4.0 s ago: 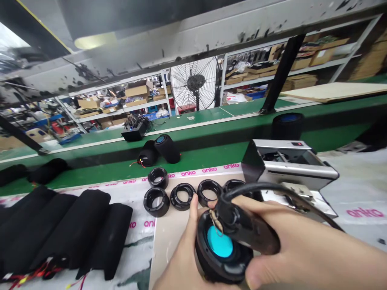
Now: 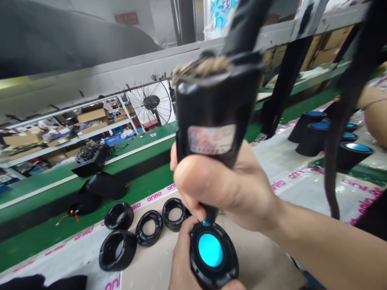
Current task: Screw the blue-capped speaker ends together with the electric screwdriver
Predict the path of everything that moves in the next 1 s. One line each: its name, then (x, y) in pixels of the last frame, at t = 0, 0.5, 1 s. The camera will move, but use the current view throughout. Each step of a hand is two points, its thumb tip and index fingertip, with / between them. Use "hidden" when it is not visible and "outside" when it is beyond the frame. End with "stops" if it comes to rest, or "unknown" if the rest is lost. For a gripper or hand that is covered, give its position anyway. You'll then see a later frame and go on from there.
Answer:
black electric screwdriver: hidden (173, 149) (350, 85)

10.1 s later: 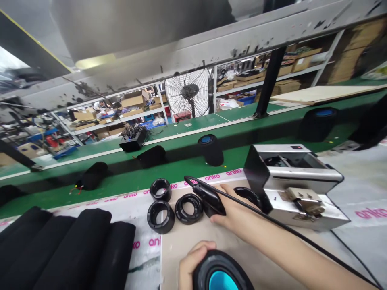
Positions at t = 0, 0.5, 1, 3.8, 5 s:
black electric screwdriver: (209, 198) (242, 232) (246, 234) outside hidden
blue-capped black speaker: hidden (216, 272) (225, 260) (274, 256) (295, 256)
black plastic end ring: hidden (228, 260) (232, 285) (304, 268) (332, 274)
right hand: (212, 215)/(208, 193) (252, 265)/(205, 211) outside/(206, 223) outside unknown

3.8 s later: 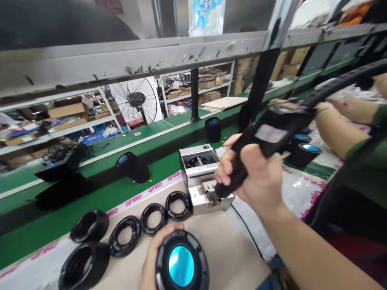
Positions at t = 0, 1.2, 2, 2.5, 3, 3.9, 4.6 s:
black electric screwdriver: (257, 149) hidden (217, 123) (223, 156) hidden hidden (228, 157)
blue-capped black speaker: (182, 265) (199, 254) (197, 256) (192, 256) (194, 247) (194, 245) (193, 252)
black plastic end ring: (201, 264) (216, 260) (215, 260) (213, 257) (212, 255) (213, 260) (215, 261)
left hand: (170, 224)/(178, 229) outside/(185, 221) outside/(183, 222) (183, 217)/(189, 219) outside/(188, 218) outside/(192, 219) outside/(186, 220)

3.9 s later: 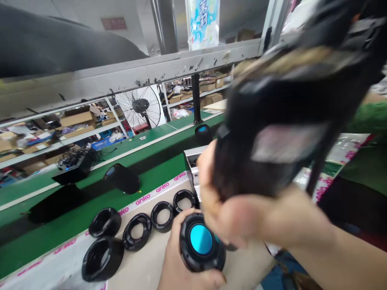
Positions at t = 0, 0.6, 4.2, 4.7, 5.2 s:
black electric screwdriver: (272, 137) (228, 153) hidden hidden (177, 192)
blue-capped black speaker: (201, 240) (201, 248) (190, 144) stops
blue-capped black speaker: hidden hidden (101, 188) (33, 191) (147, 270)
black plastic end ring: (184, 201) (184, 201) (184, 201) (184, 201) (180, 213)
left hand: (230, 281)/(198, 211) (233, 284)/(193, 213) (91, 167)/(82, 167) (56, 182)/outside outside/(129, 246)
right hand: (197, 228)/(210, 192) (202, 154)/(213, 162) unknown

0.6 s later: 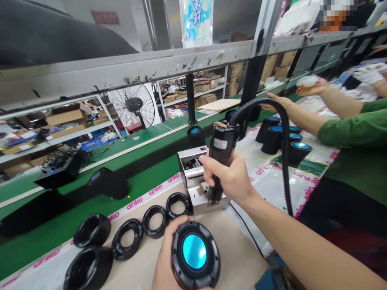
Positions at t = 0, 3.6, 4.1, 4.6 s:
black electric screwdriver: (221, 157) hidden hidden (168, 198)
blue-capped black speaker: (195, 252) (184, 146) stops
blue-capped black speaker: hidden (89, 194) outside (136, 285)
black plastic end ring: (178, 206) (178, 206) (178, 206) (173, 219)
left hand: outside/(186, 220) (76, 172)/(67, 171) (29, 192)/outside outside/(118, 258)

